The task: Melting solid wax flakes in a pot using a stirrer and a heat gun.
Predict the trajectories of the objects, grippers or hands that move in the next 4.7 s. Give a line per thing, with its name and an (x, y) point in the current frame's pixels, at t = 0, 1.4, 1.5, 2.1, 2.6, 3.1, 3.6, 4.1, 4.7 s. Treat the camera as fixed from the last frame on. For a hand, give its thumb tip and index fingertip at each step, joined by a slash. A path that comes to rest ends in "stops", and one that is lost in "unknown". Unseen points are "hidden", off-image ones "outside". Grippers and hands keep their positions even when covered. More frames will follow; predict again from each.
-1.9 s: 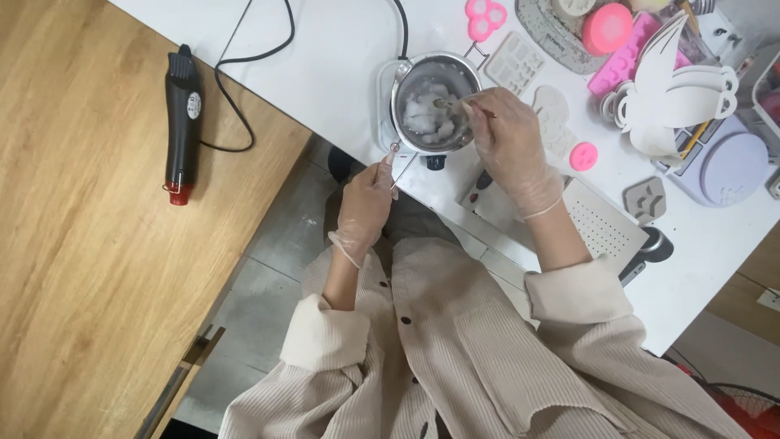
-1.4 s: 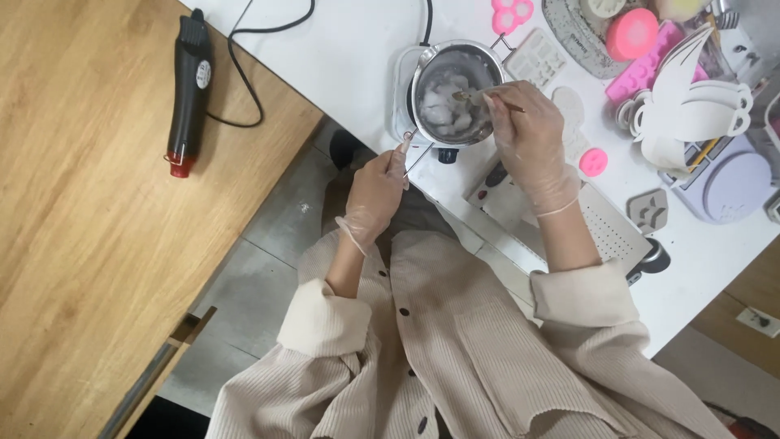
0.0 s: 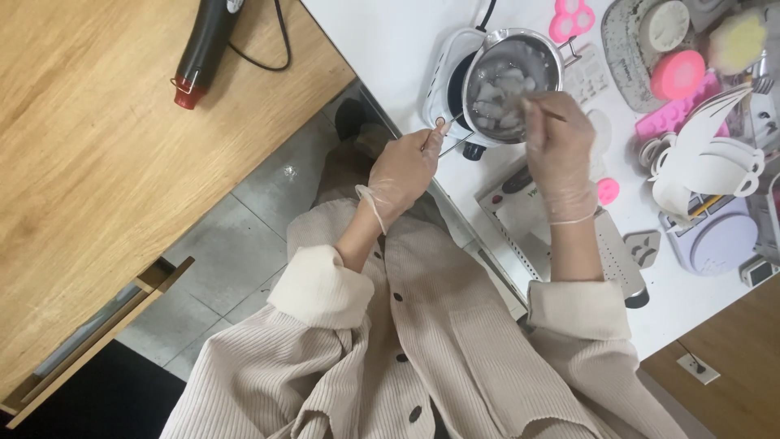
metal stirring spoon: (536, 107) (536, 92) (526, 93) (552, 102) (542, 110) (534, 108) (538, 103) (535, 99) (547, 105)
right hand: (524, 100)/(517, 104) (534, 84)/(536, 95) (524, 87)/(529, 91) (560, 94)/(556, 84) (545, 112)/(541, 104) (527, 108)/(525, 99) (534, 101)/(530, 99) (529, 98)/(526, 94) (537, 110)/(535, 91)

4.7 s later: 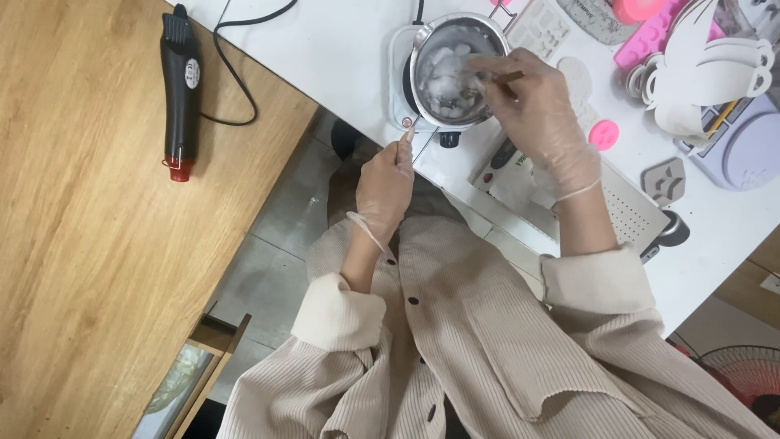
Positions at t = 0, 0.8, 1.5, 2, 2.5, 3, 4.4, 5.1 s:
metal stirring spoon: (492, 80) (510, 75) (504, 66) (488, 68) (484, 70) (497, 59) (481, 64) (477, 72)
right hand: (484, 88)/(476, 71) (520, 64)/(509, 74) (508, 47)/(498, 60) (492, 54)/(492, 66) (484, 61)/(484, 69) (499, 45)/(494, 61) (479, 61)/(481, 64) (470, 71)/(471, 75)

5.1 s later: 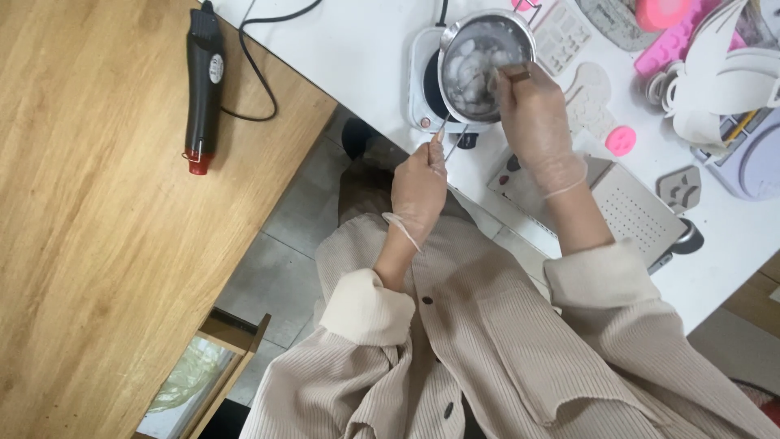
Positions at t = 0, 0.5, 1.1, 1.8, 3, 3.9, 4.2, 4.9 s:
steel melting pot: (486, 67) (486, 67) (494, 71) (495, 75) (507, 88) (506, 83) (505, 79) (508, 76)
metal stirring spoon: (505, 78) (519, 78) (543, 91) (553, 83) (556, 102) (519, 94) (515, 91) (529, 94)
left hand: (437, 141)/(439, 158) (436, 143)/(440, 161) (441, 143)/(440, 157) (442, 133)/(424, 153) (454, 149)/(457, 102) (453, 152)/(455, 104) (452, 147)/(453, 98) (455, 146)/(455, 97)
right hand: (498, 77)/(499, 81) (521, 78)/(531, 71) (558, 86)/(554, 90) (564, 81)/(558, 77) (574, 94)/(568, 87) (520, 96)/(523, 86) (519, 89)/(520, 86) (532, 88)/(531, 87)

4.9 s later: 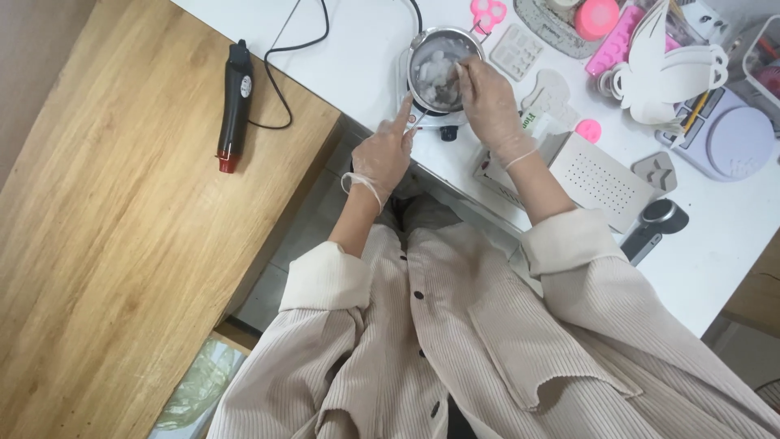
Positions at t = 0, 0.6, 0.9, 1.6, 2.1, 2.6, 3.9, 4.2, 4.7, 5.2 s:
right hand: (459, 69)/(461, 71) (462, 64)/(465, 66) (472, 53)/(473, 58) (459, 64)/(462, 62) (460, 61)/(465, 61) (470, 55)/(473, 60) (463, 61)/(470, 60) (467, 64)/(473, 62) (476, 69)/(477, 80) (471, 64)/(471, 72)

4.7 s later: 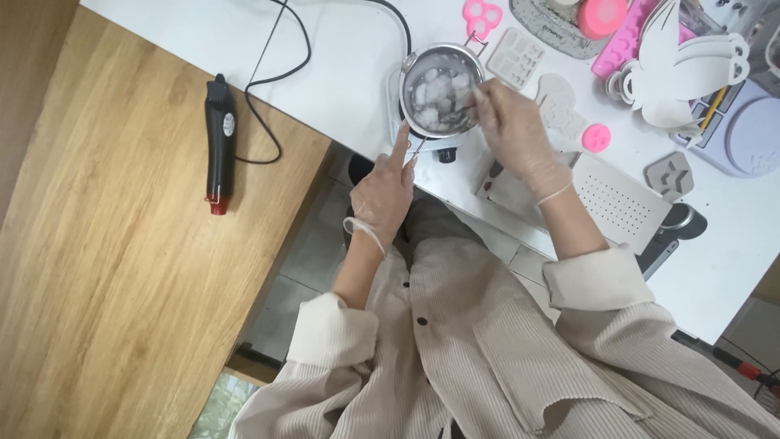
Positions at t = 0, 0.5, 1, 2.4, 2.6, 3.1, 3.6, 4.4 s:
metal stirring spoon: (473, 102) (460, 93) (454, 90) (449, 81) (446, 81) (455, 82) (450, 91) (450, 81)
right hand: (475, 95)/(477, 104) (470, 93)/(470, 99) (457, 86)/(457, 84) (459, 71)/(458, 76) (456, 73)/(460, 81) (467, 72)/(464, 78) (454, 82)/(462, 91) (468, 75)/(467, 82)

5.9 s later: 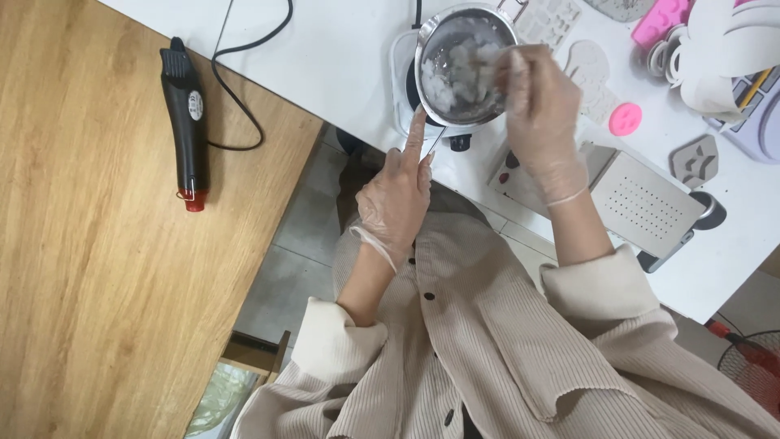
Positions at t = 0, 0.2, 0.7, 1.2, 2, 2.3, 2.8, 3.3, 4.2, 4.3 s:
metal stirring spoon: (500, 67) (500, 70) (498, 68) (490, 52) (496, 45) (492, 57) (478, 59) (480, 61) (476, 66) (478, 73)
right hand: (510, 56)/(507, 64) (510, 59)/(512, 68) (513, 53)/(510, 64) (507, 37)/(506, 47) (517, 22)/(512, 22) (514, 40)/(514, 49) (484, 43)/(489, 51) (493, 43)/(497, 51) (484, 53)/(489, 59) (482, 54)/(487, 61)

